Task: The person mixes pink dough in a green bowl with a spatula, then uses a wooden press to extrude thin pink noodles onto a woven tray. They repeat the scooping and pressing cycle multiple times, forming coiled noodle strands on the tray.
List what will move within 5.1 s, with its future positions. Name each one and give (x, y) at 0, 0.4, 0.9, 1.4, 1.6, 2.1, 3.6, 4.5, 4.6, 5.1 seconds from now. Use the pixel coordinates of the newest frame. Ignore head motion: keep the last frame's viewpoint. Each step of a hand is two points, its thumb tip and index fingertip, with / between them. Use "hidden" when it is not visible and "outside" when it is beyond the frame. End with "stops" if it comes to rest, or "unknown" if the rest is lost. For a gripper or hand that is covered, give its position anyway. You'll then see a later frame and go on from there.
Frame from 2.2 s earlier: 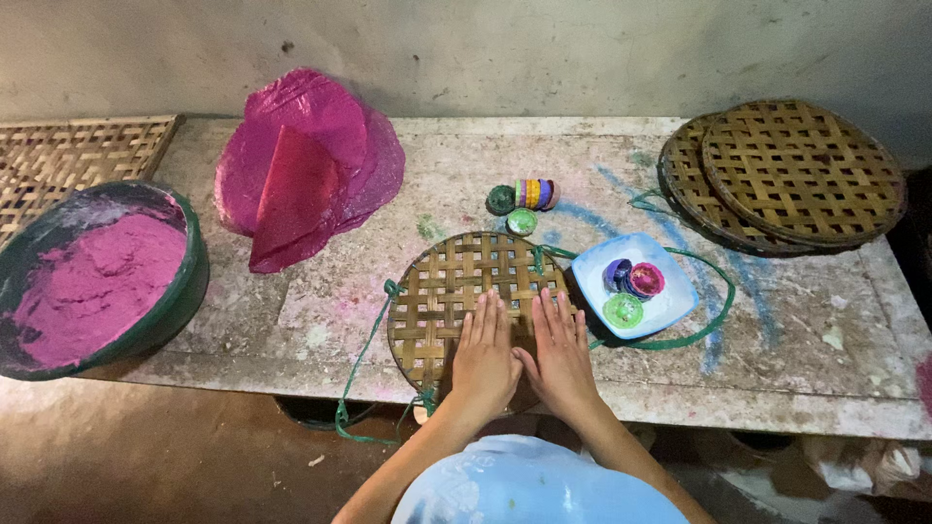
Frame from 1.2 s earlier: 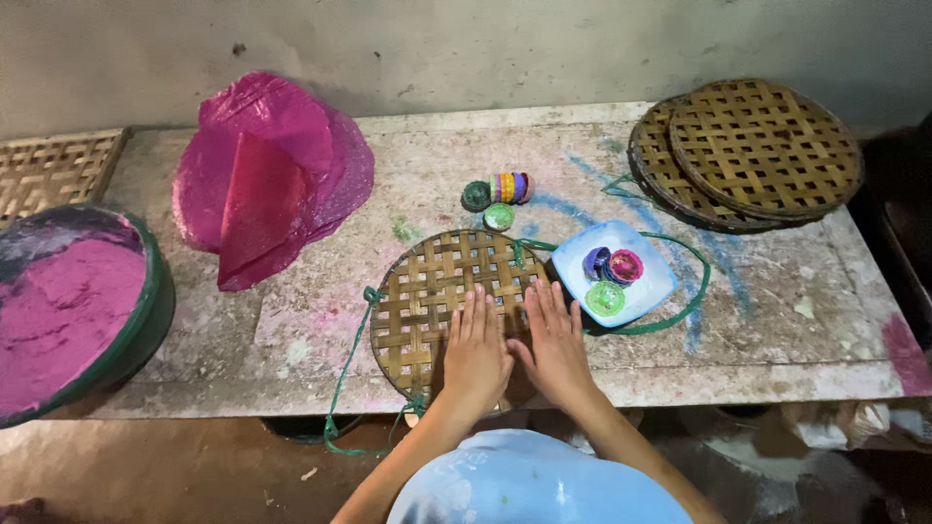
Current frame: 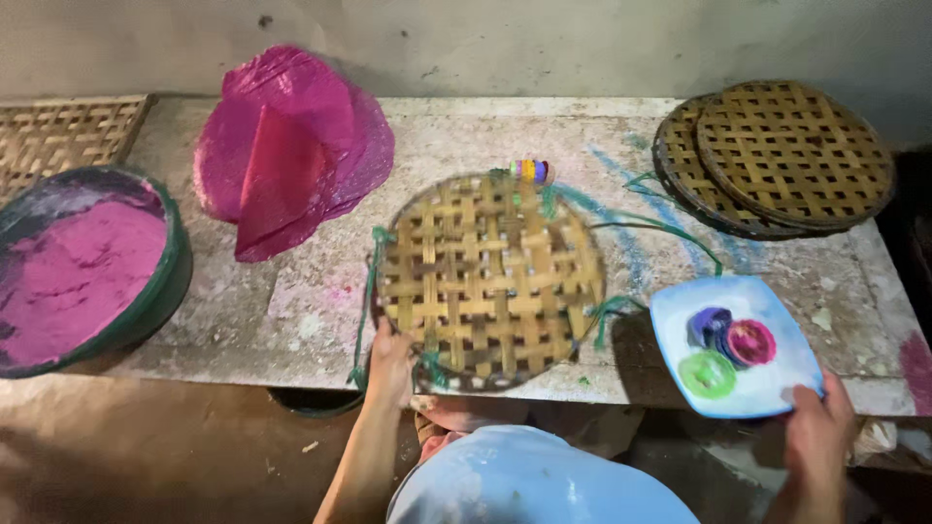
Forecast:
round woven tray with green strings: (489, 281) (510, 242) (494, 294) stops
light blue square bowl with colored discs: (732, 346) (573, 352) hidden hidden hidden hidden hidden hidden hidden hidden
dark green flour-smeared basin: (313, 400) (313, 400) (313, 400) (313, 400) (313, 400) (313, 400) (369, 482) (288, 285) (222, 231) (183, 211)
pink spatula: hidden hidden hidden hidden hidden hidden (325, 474) (237, 263) (167, 225) (121, 205)
wooden noodle press: hidden hidden hidden hidden hidden hidden (339, 475) (356, 504) (371, 343) (334, 332)
flat bamboo stick: hidden hidden hidden hidden hidden hidden outside (272, 335) (222, 288) (186, 269)
left hand: (415, 333)/(404, 308) (416, 310)/(405, 279) (431, 337)/(420, 315) (333, 428)/(347, 410) (271, 454)/(285, 433) (230, 449)/(241, 433) (285, 484)/(309, 452) (147, 372)/(161, 327) (98, 348)/(106, 303) (62, 336)/(72, 289)
right hand: (793, 381)/(799, 363) (597, 341)/(608, 310) (579, 345)/(578, 347) (476, 426)/(481, 416) (401, 439)/(405, 427) (298, 453)/(302, 450) outside (391, 481)/(415, 478) (384, 396)/(412, 395) (223, 336)/(219, 333)

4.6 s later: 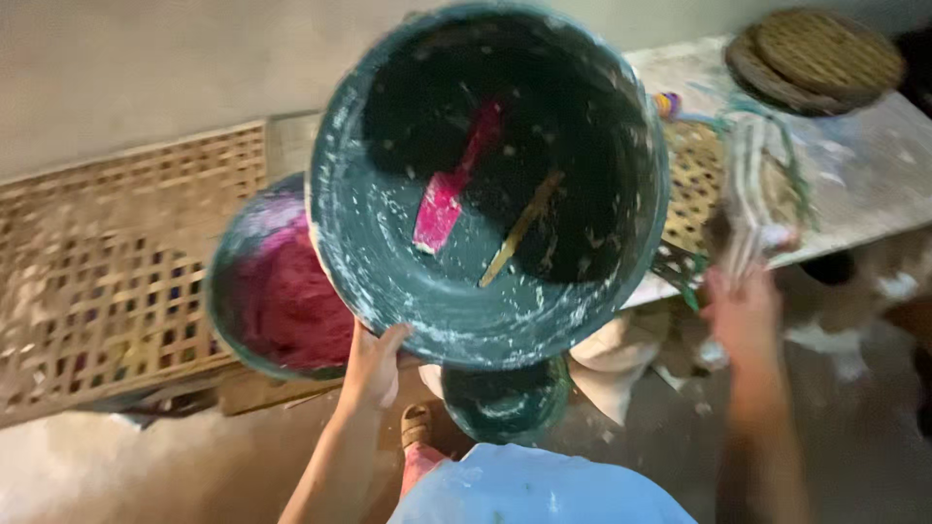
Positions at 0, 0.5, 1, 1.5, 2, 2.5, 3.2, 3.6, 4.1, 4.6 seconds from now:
dark green flour-smeared basin: (488, 186) (490, 160) (677, 265) (779, 445) (647, 431) (524, 395) (474, 369) (423, 343) hidden hidden
pink spatula: (451, 186) (439, 164) (623, 232) (707, 400) (696, 487) (627, 407) (525, 233) (384, 192) (565, 145) (510, 174)
wooden noodle press: (750, 196) (672, 220) (608, 239) (555, 256) stops
flat bamboo stick: (520, 230) (511, 208) (639, 319) (728, 412) (711, 500) (656, 420) (532, 238) (340, 217) (397, 215) (493, 212)
left hand: (406, 326)/(387, 287) (395, 312)/(375, 271) (525, 340)/(520, 292) (607, 433)/(612, 391) (578, 473)/(551, 433) (492, 417)/(485, 414) (474, 382)/(501, 363) (407, 256)/(412, 243) (403, 288)/(410, 256) (490, 281)/(479, 263)
right hand: (711, 269)/(724, 266) (684, 200)/(701, 188) (680, 292)/(677, 278) (767, 433)/(764, 435) (750, 508)/(757, 502) (661, 434)/(659, 428) (536, 292)/(530, 286) (400, 276)/(411, 212) (578, 200)/(567, 190) (545, 207)/(531, 212)

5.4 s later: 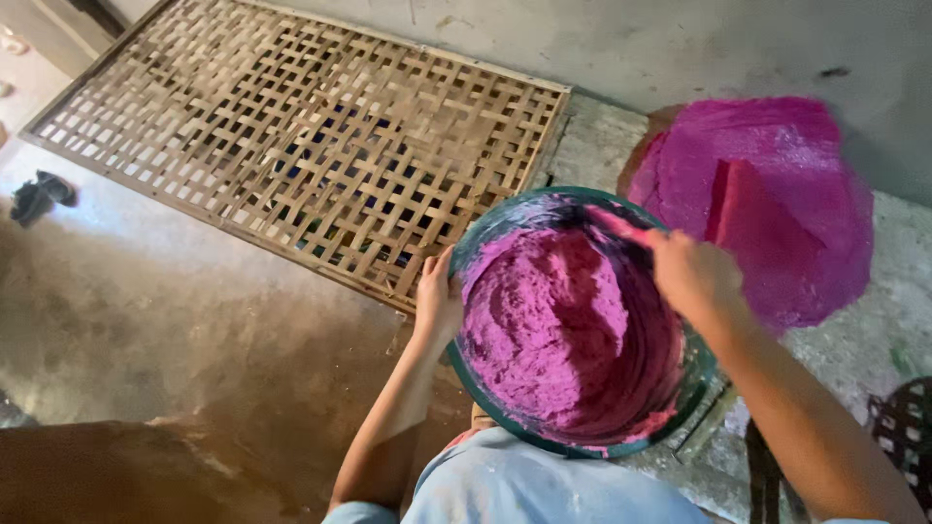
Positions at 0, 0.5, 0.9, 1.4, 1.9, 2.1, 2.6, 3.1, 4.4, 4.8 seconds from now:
green bowl of pink dough: (572, 322) (583, 316) (587, 311) (588, 309) (584, 314) (581, 317) (575, 315) (572, 311) (578, 306) (580, 304)
pink spatula: (626, 229) (539, 216) (510, 246) (490, 309) (571, 351) (650, 242) (652, 242) (650, 396) (666, 427) (621, 425)
left hand: (452, 277)/(451, 247) (471, 252)/(467, 227) (475, 241)/(477, 216) (477, 237)/(478, 214) (468, 261)/(469, 228) (462, 269)/(460, 235) stops
right hand: (649, 244)/(633, 234) (572, 215)/(558, 215) (540, 246)/(523, 245) (515, 301)/(500, 288) (636, 357)/(583, 346) (692, 252)/(698, 245) (673, 255)/(688, 259) (670, 386)/(686, 386) (698, 421)/(682, 411) (661, 425)/(633, 411)

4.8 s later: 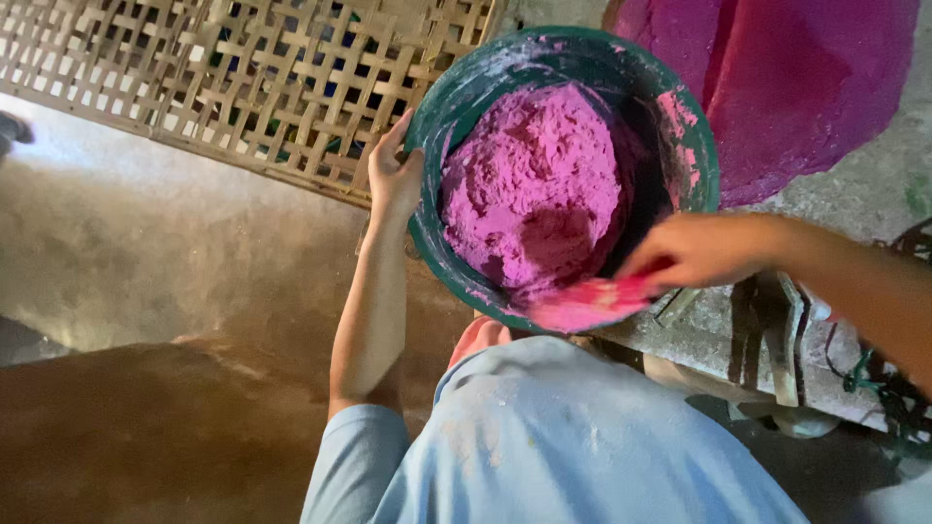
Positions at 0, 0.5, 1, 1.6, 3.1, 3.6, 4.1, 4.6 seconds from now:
green bowl of pink dough: (559, 179) (559, 181) (555, 183) (557, 189) (590, 215) (592, 210) stops
pink spatula: (600, 300) (550, 292) (589, 265) (623, 224) (683, 282) (640, 155) (615, 126) (618, 174)
left hand: (419, 153)/(411, 111) (421, 153)/(413, 114) (422, 150)/(414, 109) (424, 149)/(417, 108) (482, 133)/(489, 108) (485, 137)/(488, 108) (489, 142)/(488, 116) (482, 140)/(481, 112)
right hand: (640, 296)/(614, 285) (594, 274)/(583, 268) (621, 258)/(603, 251) (677, 209)/(649, 200) (671, 303)/(681, 285) (650, 193)/(646, 166) (656, 175)/(647, 141) (698, 226)/(650, 183)

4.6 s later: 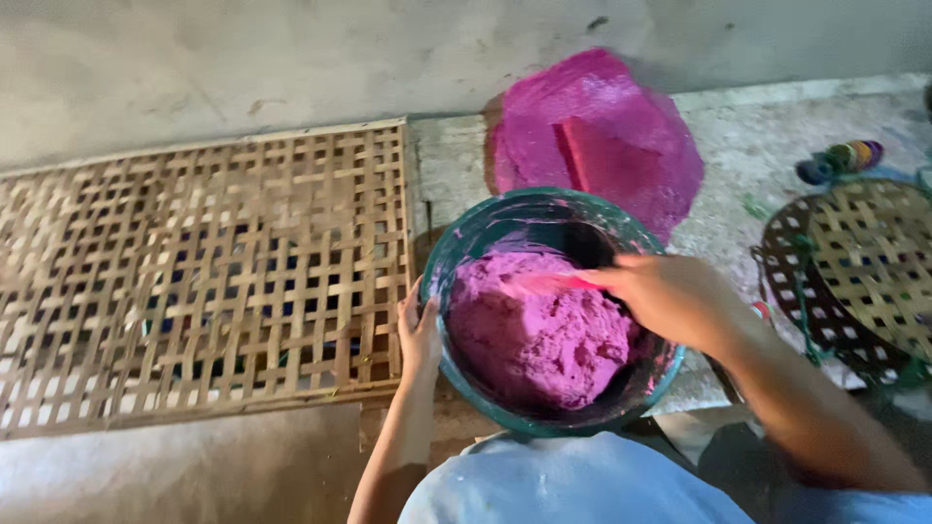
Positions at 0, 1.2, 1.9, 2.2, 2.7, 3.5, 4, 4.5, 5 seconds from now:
round woven tray with green strings: (878, 265) (892, 275) (815, 262) (857, 260) (857, 260) (857, 260) (857, 260) hidden hidden
pink spatula: (561, 281) (622, 277) stops
wooden noodle press: (728, 371) (728, 371) (728, 371) (728, 371) (815, 346) outside outside (824, 365) (709, 332)
round pink mesh sheet: (612, 167) (612, 167) (611, 170) (631, 145) (843, 63) (809, 260) (846, 255) stops
left hand: (435, 295)/(425, 274) (541, 374)/(519, 370) (627, 212)/(619, 184) (649, 172)/(641, 169) (851, 76)/(843, 67) (754, 218)/(716, 195) (901, 431)/(903, 390) (662, 407)/(656, 378) (684, 389)/(682, 356)
right hand: (637, 294)/(585, 276) outside (926, 315)/(906, 313) (778, 379)/(767, 341) (887, 420)/(853, 381) outside outside outside (848, 227)/(856, 211)

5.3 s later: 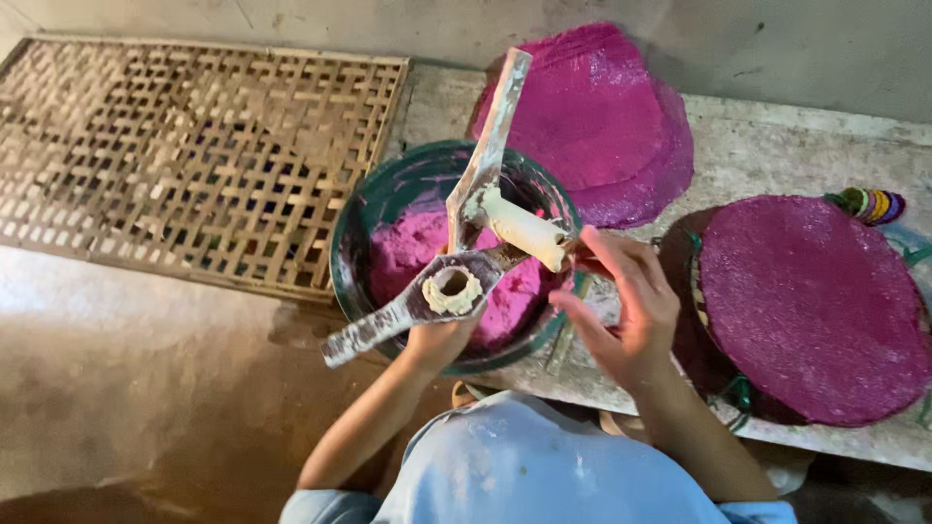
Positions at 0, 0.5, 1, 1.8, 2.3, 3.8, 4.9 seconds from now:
wooden noodle press: (469, 247) (450, 222) (394, 235) (456, 219) (448, 203) (352, 218) (446, 222)
flat bamboo stick: (564, 342) hidden hidden (629, 309) (480, 258) (454, 307) hidden
left hand: (485, 294)/(479, 276) (471, 247)/(440, 205) (430, 255)/(406, 228) (466, 239)/(424, 191) (426, 206)/(392, 166) (369, 225)/(328, 195) (449, 258)/(456, 234)
right hand: (560, 295)/(589, 241) (494, 266)/(478, 237) (582, 322)/(590, 301) (641, 326)/(632, 317) (527, 307)/(510, 271) (489, 306)/(469, 292) (455, 262)/(454, 254)

